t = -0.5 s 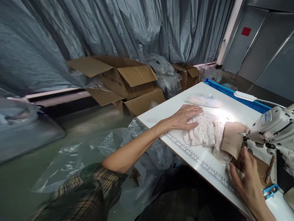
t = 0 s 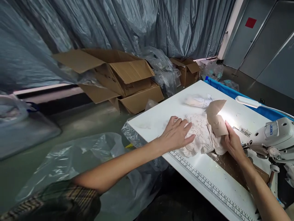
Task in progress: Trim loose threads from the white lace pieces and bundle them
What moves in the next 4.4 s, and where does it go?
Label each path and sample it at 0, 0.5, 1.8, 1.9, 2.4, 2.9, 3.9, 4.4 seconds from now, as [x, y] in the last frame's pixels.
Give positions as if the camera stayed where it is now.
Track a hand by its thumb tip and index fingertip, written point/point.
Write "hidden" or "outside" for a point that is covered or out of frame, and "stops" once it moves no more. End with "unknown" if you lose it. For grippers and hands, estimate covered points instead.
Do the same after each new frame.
beige curled sheet: [216, 118] [229, 175] [223, 152] [224, 136] [221, 136] [223, 136] [224, 146] [229, 132]
stack of white lace pieces: [198, 134] [204, 140] [193, 122] stops
left hand: [193, 134]/[191, 124] [215, 125]/[220, 133] [243, 137]/[240, 131] [241, 148]/[235, 150] [239, 157]/[239, 154] [240, 154]/[236, 149] [239, 148]/[237, 147] [235, 144]/[236, 147]
right hand: [224, 132]/[222, 120] [237, 176]/[233, 164] [230, 171]/[222, 158] [230, 171]/[223, 158] [230, 170]/[223, 161] [231, 170]/[225, 161] [233, 168]/[228, 160] [238, 164]/[234, 155]

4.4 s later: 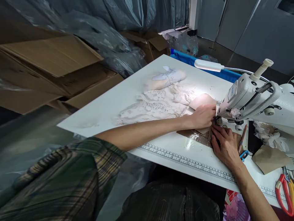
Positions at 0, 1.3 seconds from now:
beige curled sheet: [203, 107] [211, 96]
right hand: [213, 135]/[209, 128] [219, 135]/[214, 130]

